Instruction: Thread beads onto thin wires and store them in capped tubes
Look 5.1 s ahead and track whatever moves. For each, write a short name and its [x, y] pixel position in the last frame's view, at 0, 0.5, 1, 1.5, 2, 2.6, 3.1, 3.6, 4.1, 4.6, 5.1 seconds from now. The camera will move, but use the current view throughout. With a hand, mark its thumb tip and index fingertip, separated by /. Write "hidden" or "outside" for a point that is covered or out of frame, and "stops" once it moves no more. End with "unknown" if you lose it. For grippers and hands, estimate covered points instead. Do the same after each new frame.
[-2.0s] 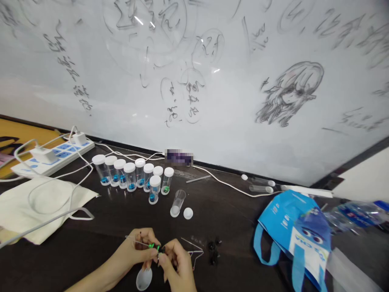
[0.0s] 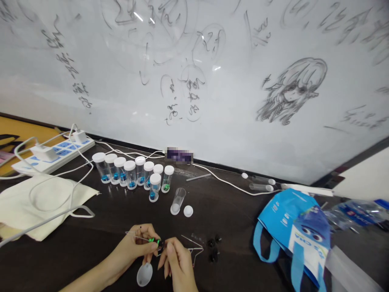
right hand: [169, 242]/[160, 255] [169, 242]/[160, 256] [171, 241]/[163, 248] [172, 241]/[161, 243] [171, 241]/[161, 239] [170, 242]/[158, 254] [164, 247]/[164, 242] [164, 246]/[160, 257] [172, 241]/[166, 246] unknown

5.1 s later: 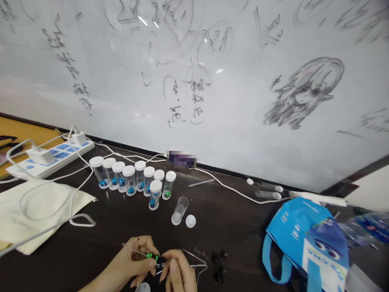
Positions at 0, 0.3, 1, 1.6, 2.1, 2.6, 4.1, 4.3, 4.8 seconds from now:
right hand: [172, 258]/[160, 259] [172, 259]/[159, 262] [172, 259]/[159, 256] [168, 261]/[161, 272] [159, 271]/[161, 259] [162, 266]/[159, 269] [168, 261]/[157, 272] [168, 261]/[157, 276] [167, 262]/[157, 281]

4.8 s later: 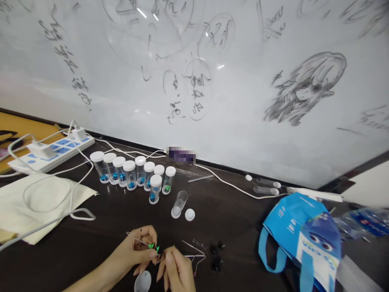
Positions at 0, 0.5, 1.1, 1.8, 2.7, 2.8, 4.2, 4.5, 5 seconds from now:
thin wire with green beads: [153, 246] [153, 246] [152, 244] [154, 253] [155, 259] [155, 257] [153, 253] stops
left hand: [160, 250]/[154, 247] [160, 249]/[153, 247] [160, 248]/[154, 245] [163, 261]/[156, 253] [162, 271]/[154, 258] [160, 264]/[154, 257] [159, 260]/[153, 254] stops

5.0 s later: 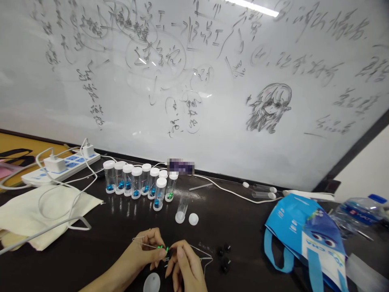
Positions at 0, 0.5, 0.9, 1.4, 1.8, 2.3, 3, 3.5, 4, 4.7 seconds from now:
thin wire with green beads: [162, 248] [163, 246] [162, 241] [159, 236] [160, 232] [161, 238] stops
left hand: [169, 250]/[161, 251] [169, 250]/[162, 249] [165, 243]/[161, 241] [165, 239]/[161, 238] [166, 235]/[161, 235] [167, 243]/[162, 241] [164, 238]/[160, 237] [164, 241]/[161, 238] stops
right hand: [178, 244]/[167, 254] [180, 243]/[171, 247] [177, 244]/[170, 239] [178, 243]/[171, 234] [180, 242]/[172, 234] [181, 244]/[170, 238] stops

